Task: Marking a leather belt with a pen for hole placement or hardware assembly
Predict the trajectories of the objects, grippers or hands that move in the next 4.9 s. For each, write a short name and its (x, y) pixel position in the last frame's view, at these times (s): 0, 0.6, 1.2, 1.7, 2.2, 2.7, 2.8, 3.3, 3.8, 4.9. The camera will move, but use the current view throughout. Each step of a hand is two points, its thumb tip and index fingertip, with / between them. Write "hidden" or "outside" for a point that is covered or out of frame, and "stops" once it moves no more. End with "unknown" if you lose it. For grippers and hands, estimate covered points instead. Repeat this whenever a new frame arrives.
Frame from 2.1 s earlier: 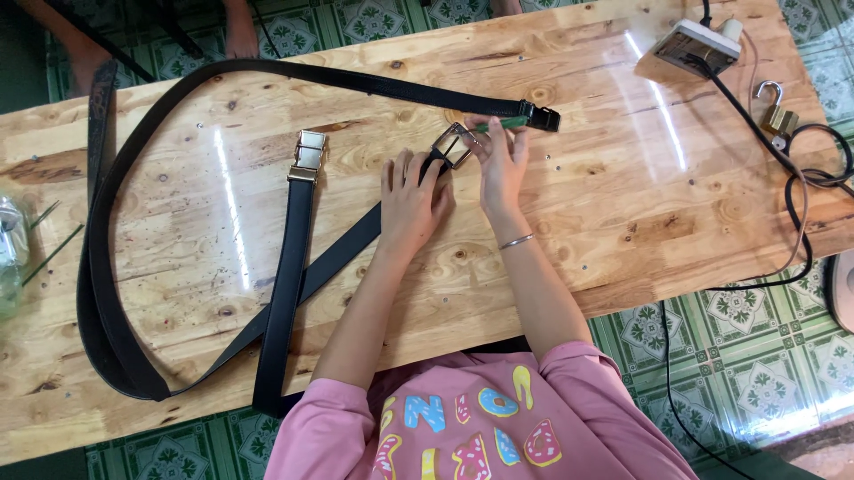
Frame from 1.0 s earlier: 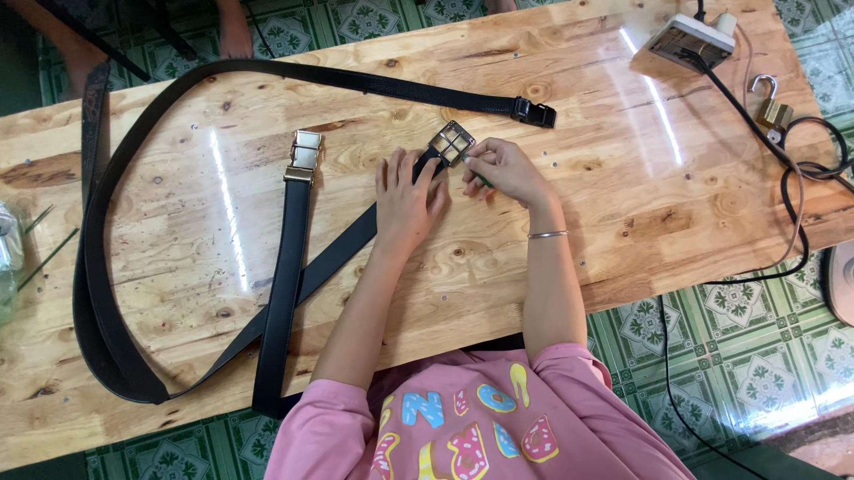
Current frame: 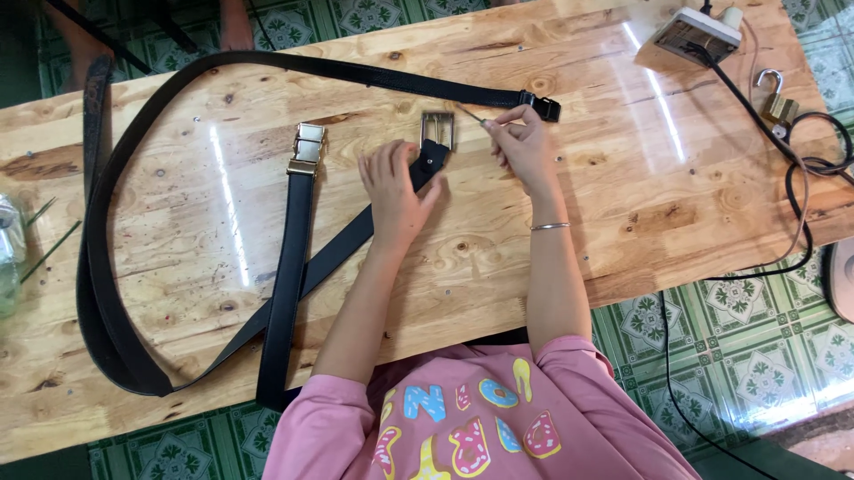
green-handled screwdriver: (486, 124) (498, 125) (497, 125) (524, 107) (480, 172) (485, 170) (484, 170) (484, 170) (477, 108) (470, 136)
left hand: (433, 174)/(413, 146) (442, 175)/(437, 153) (444, 176)/(443, 155) (441, 174)/(440, 157) (437, 175)/(439, 160) (436, 176)/(438, 160) (436, 176)/(438, 159) (434, 176)/(437, 157) (442, 169)/(439, 153) (438, 171)/(415, 161)
right hand: (488, 125)/(495, 121) (485, 120)/(488, 119) (488, 120)/(488, 127) (528, 99)/(527, 104) (471, 164)/(470, 157) (476, 162)/(475, 160) (476, 162)/(475, 160) (473, 159)/(472, 157) (486, 115)/(486, 104) (457, 132)/(450, 140)

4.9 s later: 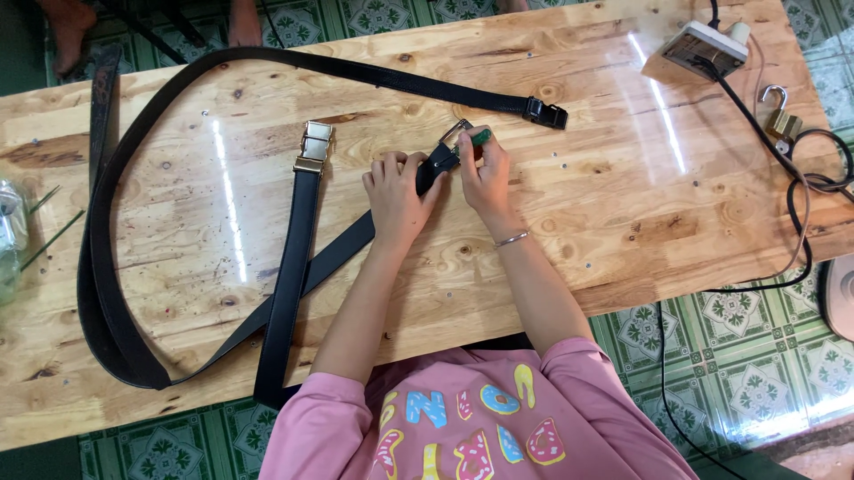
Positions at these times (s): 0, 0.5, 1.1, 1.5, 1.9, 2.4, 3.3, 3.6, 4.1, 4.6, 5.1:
green-handled screwdriver: (478, 139) (469, 144) (454, 140) (460, 132) (468, 136) (462, 141) (456, 140) (468, 137) (463, 139) (448, 154) (447, 150)
right hand: (465, 134)/(458, 142) (456, 138)/(451, 140) (441, 143)/(455, 122) (458, 137)/(467, 114) (458, 139)/(473, 108) (454, 139)/(458, 122) (463, 138)/(457, 117) (458, 138)/(478, 123) (460, 142)/(465, 112) (460, 142)/(449, 115) (457, 145)/(446, 120)

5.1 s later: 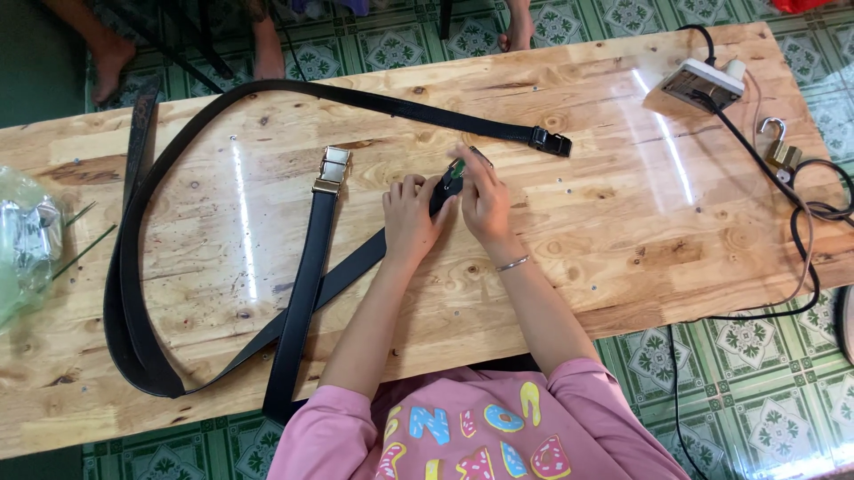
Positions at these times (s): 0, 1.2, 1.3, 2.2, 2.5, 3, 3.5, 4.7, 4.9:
green-handled screwdriver: (455, 172) (494, 144) (512, 137) (487, 153) (458, 189) (458, 175) (461, 169) (464, 173) (455, 181)
left hand: (454, 197)/(437, 183) (452, 198)/(437, 184) (453, 199)/(438, 181) (450, 199)/(435, 183) (449, 203)/(436, 182) (451, 202)/(435, 182) (453, 199)/(445, 181) (394, 185)/(402, 168) (398, 187)/(407, 174)
right hand: (465, 168)/(455, 145) (486, 151)/(499, 130) (509, 147)/(516, 127) (482, 169)/(477, 124) (463, 198)/(441, 188) (457, 186)/(444, 178) (460, 178)/(447, 173) (465, 171)/(455, 166) (454, 181)/(444, 171)

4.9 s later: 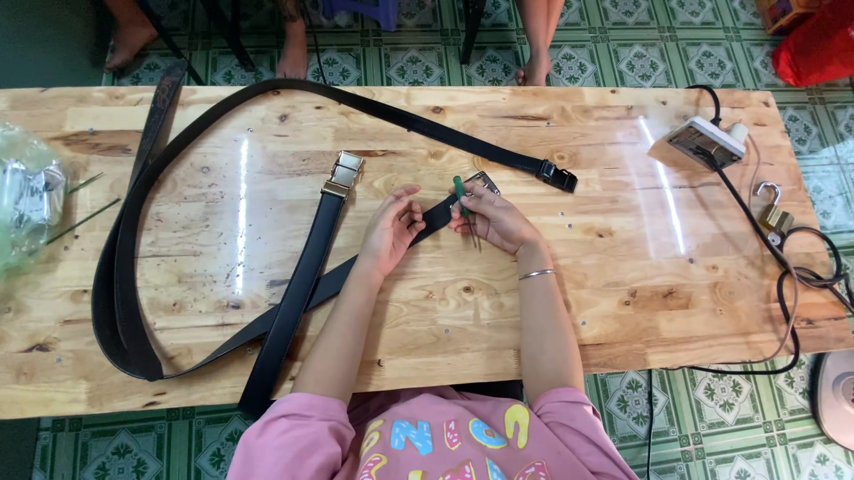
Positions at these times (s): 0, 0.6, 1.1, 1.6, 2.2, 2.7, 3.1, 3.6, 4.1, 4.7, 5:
green-handled screwdriver: (463, 201) (472, 192) (458, 215) (485, 187) (501, 181) (501, 183) (493, 190) (486, 199) stops
right hand: (462, 201)/(453, 190) (477, 184)/(461, 187) (450, 224)/(445, 217) (488, 176)/(464, 184) (507, 168)/(473, 164) (504, 169)/(470, 169) (469, 195)/(469, 185) (468, 200)/(485, 216) (468, 204)/(483, 216) (474, 206)/(484, 215) (474, 208)/(483, 214)

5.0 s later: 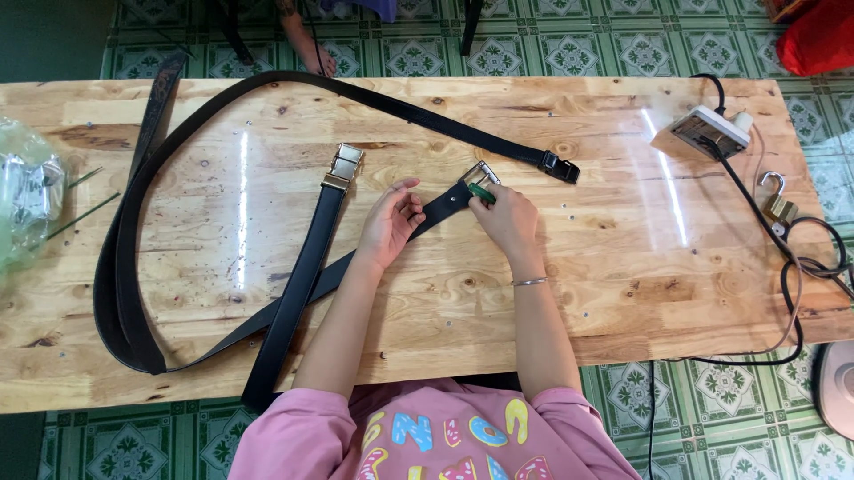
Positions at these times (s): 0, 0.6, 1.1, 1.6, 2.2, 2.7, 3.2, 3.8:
green-handled screwdriver: (480, 193) (488, 190) (490, 184) (501, 182) (517, 178) (530, 175) stops
left hand: (405, 190)/(415, 182) (405, 191)/(416, 182) (405, 191)/(415, 182) (404, 191)/(414, 181) (405, 191)/(415, 182) (364, 178)/(368, 175) (310, 177)/(280, 148) (308, 178)/(277, 157)
right hand: (475, 203)/(484, 210) (475, 201)/(484, 202) (480, 186)/(497, 172) (489, 183)/(507, 186) (501, 179)/(515, 173) (513, 185)/(516, 178) stops

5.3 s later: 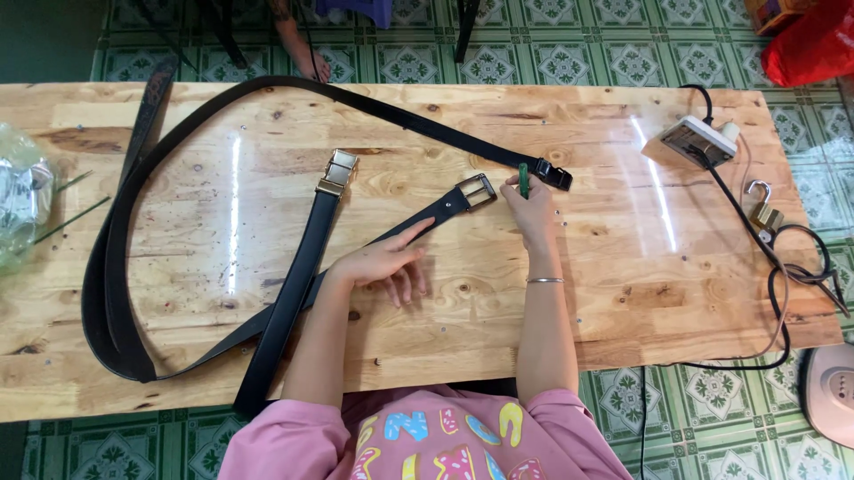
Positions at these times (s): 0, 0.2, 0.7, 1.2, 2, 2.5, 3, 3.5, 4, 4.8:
left hand: (424, 254)/(432, 225) (426, 253)/(432, 224) (425, 252)/(435, 223) (424, 253)/(436, 224) (413, 266)/(439, 269) (310, 192)/(312, 150) (323, 188)/(316, 194) (312, 191)/(304, 203) (328, 193)/(343, 173) (281, 188)/(298, 161)

